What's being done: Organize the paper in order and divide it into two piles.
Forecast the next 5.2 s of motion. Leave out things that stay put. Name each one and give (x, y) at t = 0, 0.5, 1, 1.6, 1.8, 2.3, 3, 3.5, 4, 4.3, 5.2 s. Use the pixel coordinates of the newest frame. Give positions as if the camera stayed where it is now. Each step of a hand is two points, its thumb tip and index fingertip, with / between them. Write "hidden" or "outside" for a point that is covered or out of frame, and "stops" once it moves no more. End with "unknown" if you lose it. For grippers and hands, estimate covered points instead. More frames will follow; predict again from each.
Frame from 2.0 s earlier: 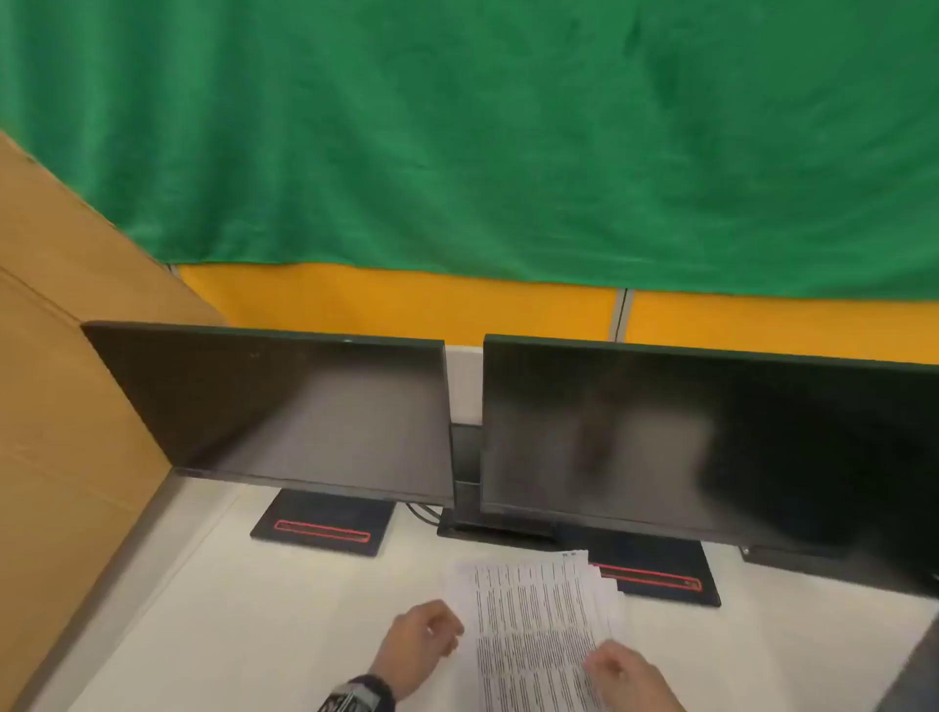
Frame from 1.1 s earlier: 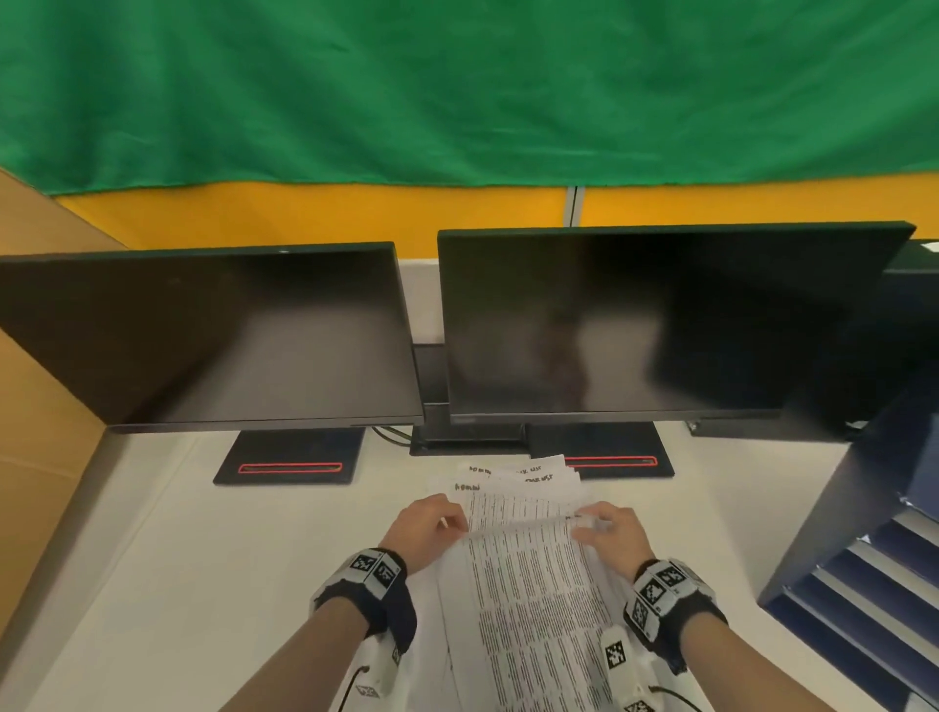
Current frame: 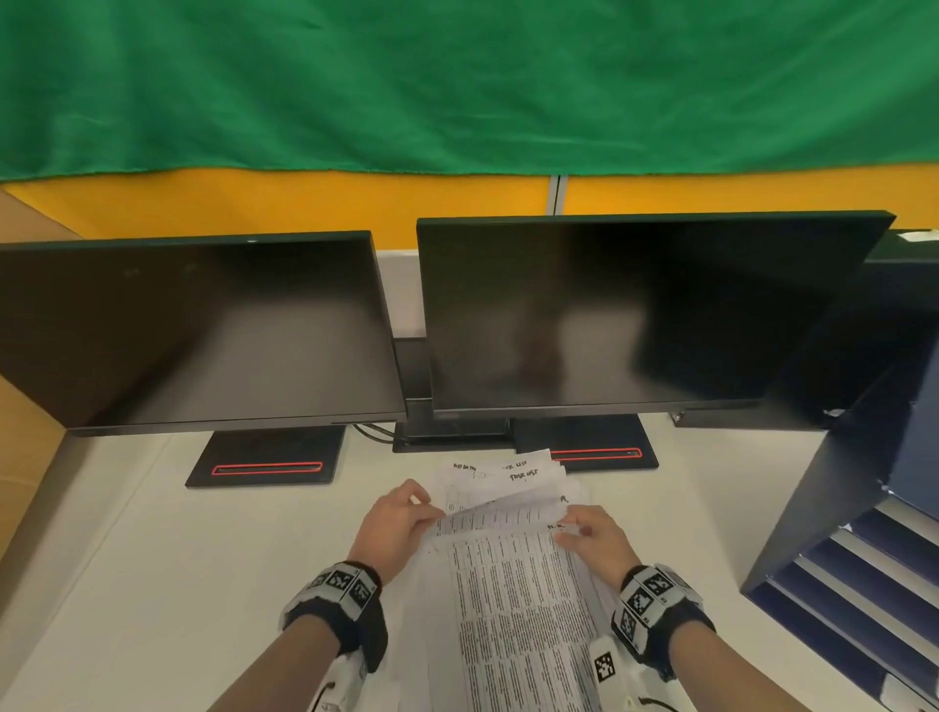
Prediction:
stack of printed papers: (511, 590) (509, 587) (518, 586) (515, 586) (510, 587) (502, 614) (496, 475) (498, 502) (460, 513) (406, 518) (416, 599)
printed sheets marked H.R.: hidden hidden hidden hidden hidden (466, 498) (487, 602) (508, 624) (483, 623) (455, 625) (656, 658)
left hand: (439, 520)/(447, 512) (441, 530)/(450, 536) (473, 526)/(480, 537) (455, 490)/(451, 482) (447, 480)/(442, 476) (387, 411)/(388, 416) (418, 478)/(421, 480) (410, 536)/(398, 522) (401, 553)/(387, 560) (371, 576)/(365, 575) (355, 552)/(343, 545)
right hand: (558, 537)/(556, 530) (542, 534)/(539, 524) (561, 540)/(561, 530) (564, 544)/(560, 537) (559, 545)/(557, 542) (558, 546)/(562, 551) (557, 522)/(552, 541) (563, 560)/(552, 547) (532, 556)/(528, 555) (513, 547)/(500, 546) (626, 577)/(647, 537)

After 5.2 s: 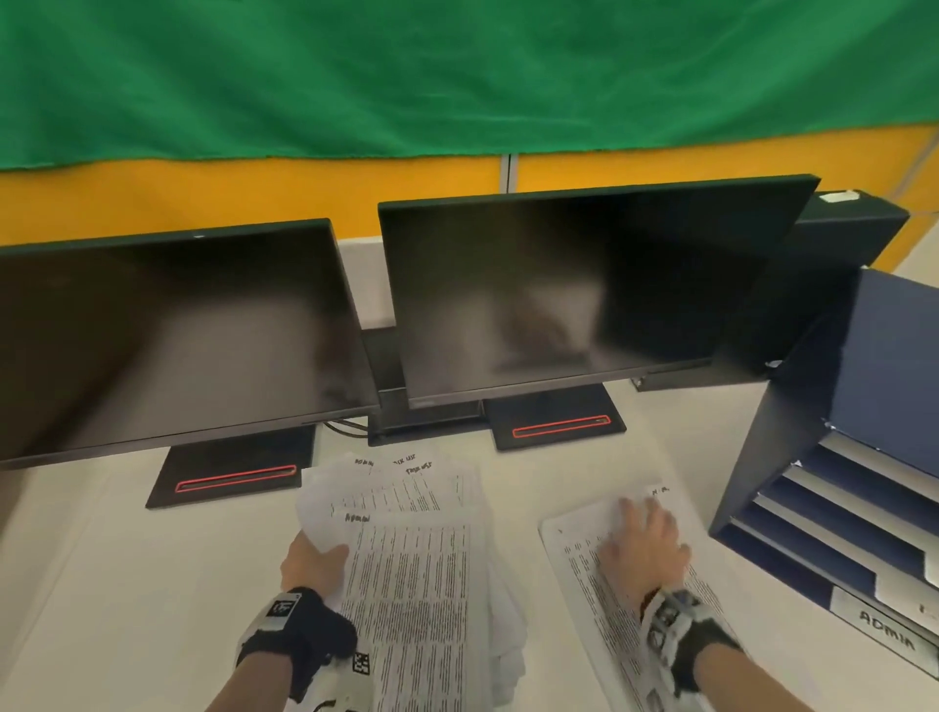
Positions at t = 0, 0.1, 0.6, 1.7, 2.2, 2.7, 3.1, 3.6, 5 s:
stack of printed papers: (411, 587) (410, 592) (413, 605) (415, 616) (412, 611) (420, 600) (423, 598) (422, 600) (429, 594)
printed sheets marked H.R.: (646, 605) (657, 604) (634, 572) stops
left hand: (343, 551)/(329, 545) (345, 550)/(330, 543) (364, 526)/(375, 499) (364, 510)/(352, 534) (343, 496)/(345, 522) (353, 501)/(357, 476) (369, 492)/(368, 496) (383, 505)/(372, 505) (374, 492)/(382, 467)
right hand: (609, 537)/(625, 496) (581, 557)/(599, 524) (475, 518)/(483, 509) (486, 524)/(490, 508) (482, 549)/(484, 535) (473, 520)/(466, 512) (473, 520)/(481, 503) (467, 505)/(472, 489) (491, 524)/(488, 524)

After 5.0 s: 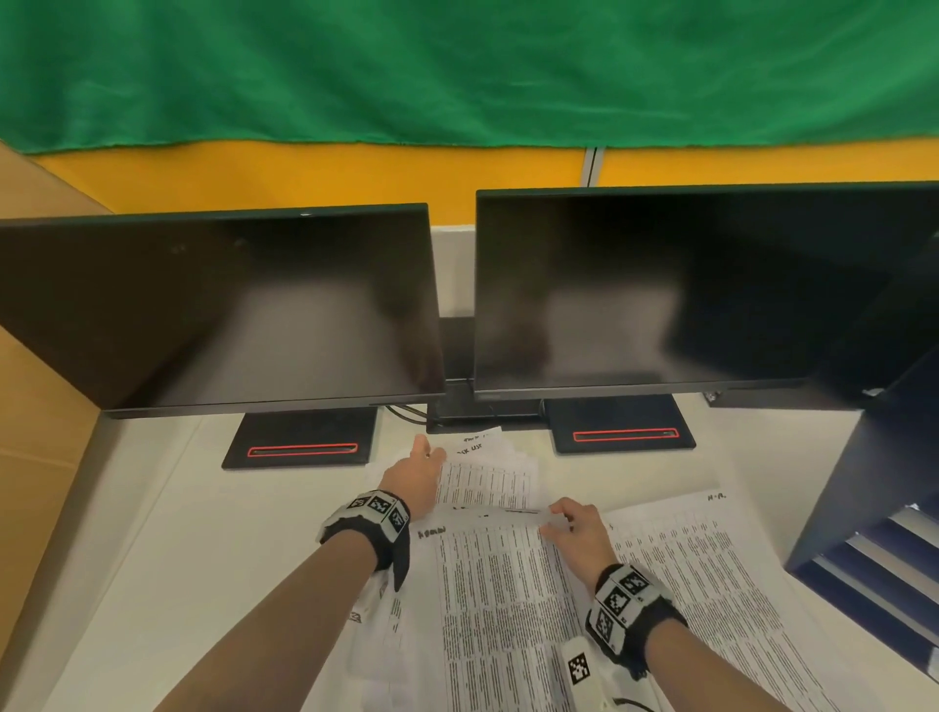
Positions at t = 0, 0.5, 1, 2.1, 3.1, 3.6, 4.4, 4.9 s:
stack of printed papers: (481, 587) (483, 583) (477, 585) (473, 587) (468, 582) (473, 578) (477, 621) (476, 601)
printed sheet marked H.R.: hidden hidden hidden hidden (482, 486) (482, 486) (535, 515) (686, 610)
left hand: (431, 480)/(439, 455) (422, 465)/(419, 467) (413, 465)/(415, 464) (450, 486)/(466, 456) (425, 509)/(425, 516) (429, 505)/(433, 512) (426, 501)/(430, 510) (427, 492)/(438, 472)
right hand: (548, 526)/(546, 526) (544, 521)/(545, 500) (527, 515)/(532, 518) (520, 506)/(522, 492) (533, 485)/(522, 476) (512, 481)/(524, 487) (572, 501)/(594, 521) (749, 543)/(765, 531)

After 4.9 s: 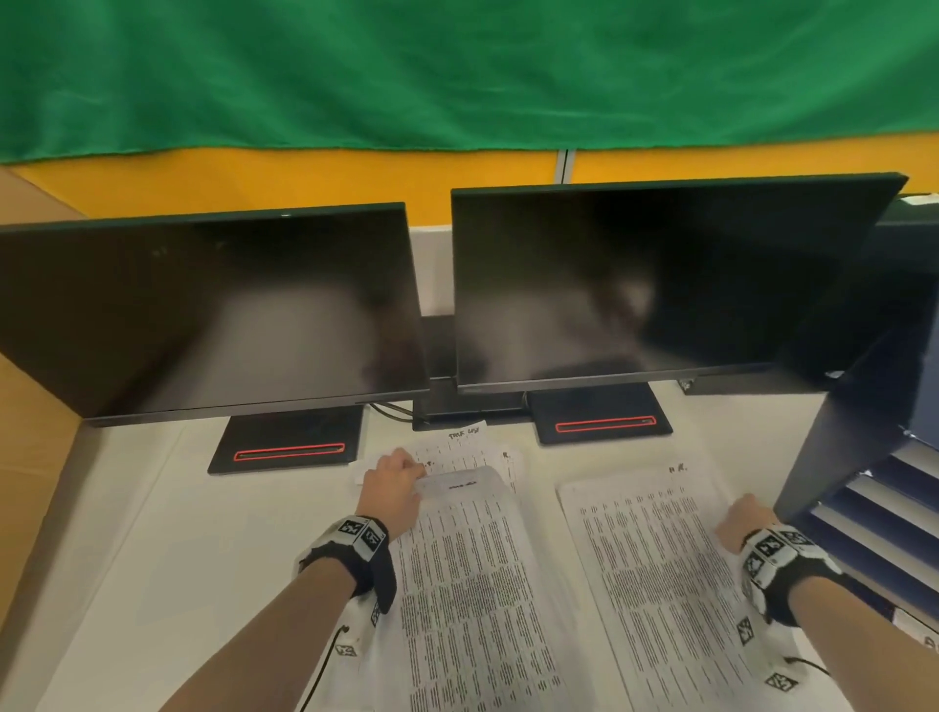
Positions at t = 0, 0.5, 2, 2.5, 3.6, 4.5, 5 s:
stack of printed papers: (467, 590) (467, 575) (458, 570) (457, 570) (457, 581) (455, 600) (458, 594)
printed sheet marked H.R.: (668, 587) (661, 553) stops
printed sheet marked H.R.: hidden hidden hidden hidden (487, 475) (577, 524) (640, 560)
left hand: (415, 486)/(426, 467) (427, 481)/(439, 473) (422, 490)/(434, 493) (421, 480)/(433, 470) (423, 487)/(432, 490) (420, 489)/(428, 480) (417, 488)/(433, 479)
right hand: (725, 521)/(740, 509) (512, 450)/(500, 431) (470, 452)/(483, 463) (488, 437)/(488, 437) (513, 455)/(523, 464) (624, 485)/(623, 479) (624, 463)/(632, 420)

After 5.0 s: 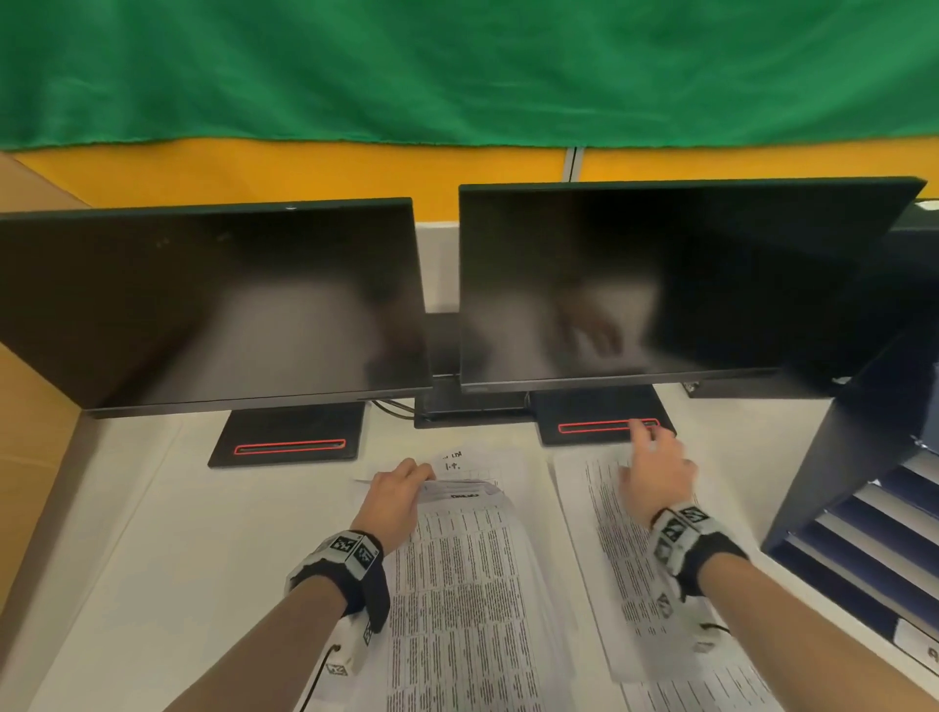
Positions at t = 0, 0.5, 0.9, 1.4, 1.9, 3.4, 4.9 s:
printed sheet marked H.R.: (643, 565) (656, 535) stops
left hand: (418, 487)/(434, 478) (415, 487)/(432, 472) (417, 492)/(438, 484) (414, 498)/(432, 492) (423, 507)/(433, 506) (433, 500)/(441, 495) (423, 524)/(437, 520)
right hand: (628, 466)/(637, 423) (510, 452)/(511, 458) (503, 471)/(497, 491) (508, 476)/(509, 471) (486, 494)/(490, 503) (500, 505)/(511, 505) (517, 472)/(518, 482)

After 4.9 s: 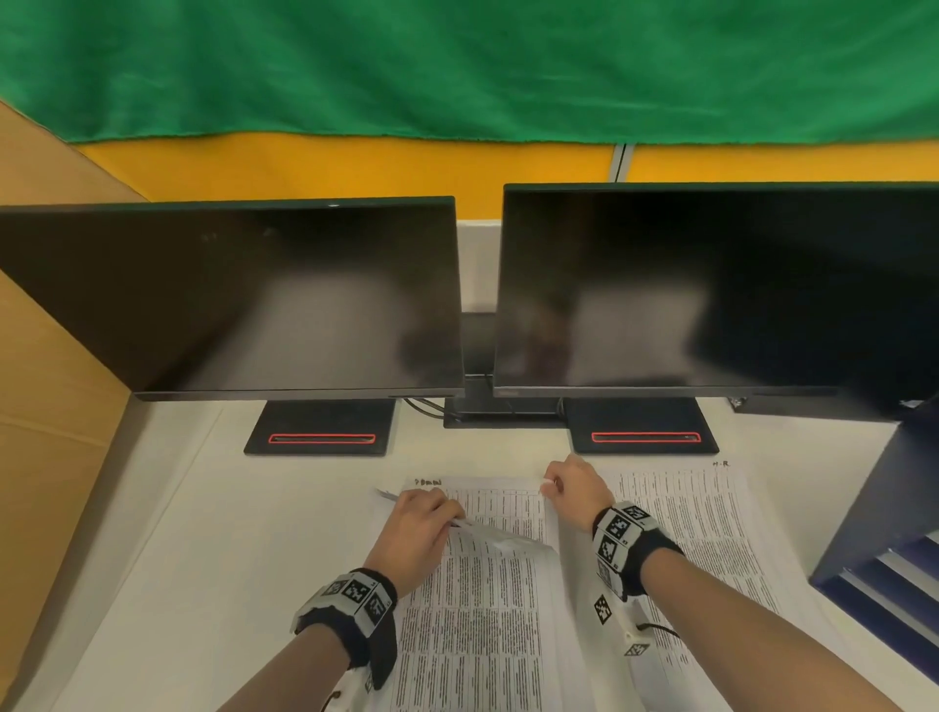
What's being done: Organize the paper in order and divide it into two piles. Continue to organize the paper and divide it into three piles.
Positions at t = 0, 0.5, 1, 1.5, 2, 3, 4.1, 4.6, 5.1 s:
stack of printed papers: (472, 605) (471, 601) (467, 612) (474, 610) (438, 608) (369, 578) (362, 586) (374, 586) (373, 585)
printed sheet marked H.R.: (697, 555) (697, 555) (697, 555) (697, 555) (697, 555) (697, 555) (699, 576) (713, 589) (714, 613)
printed sheet marked Admin: hidden hidden (470, 627) (485, 621) (513, 627) (477, 599) (540, 597) stops
left hand: (448, 526)/(463, 524) (440, 467)/(463, 449) (397, 516)/(400, 517) (418, 501)/(406, 508) (389, 521)/(387, 489) (312, 516)/(303, 511) (290, 522)/(286, 515) (301, 519)/(297, 515) (300, 520)/(296, 515)
right hand: (547, 480)/(546, 490) (566, 488)/(558, 487) (525, 517)/(529, 514) (529, 543)/(531, 521) (573, 538)/(566, 548) (554, 543)/(547, 518) (628, 560)/(661, 538) (648, 574)/(681, 558) (665, 626)/(697, 587)

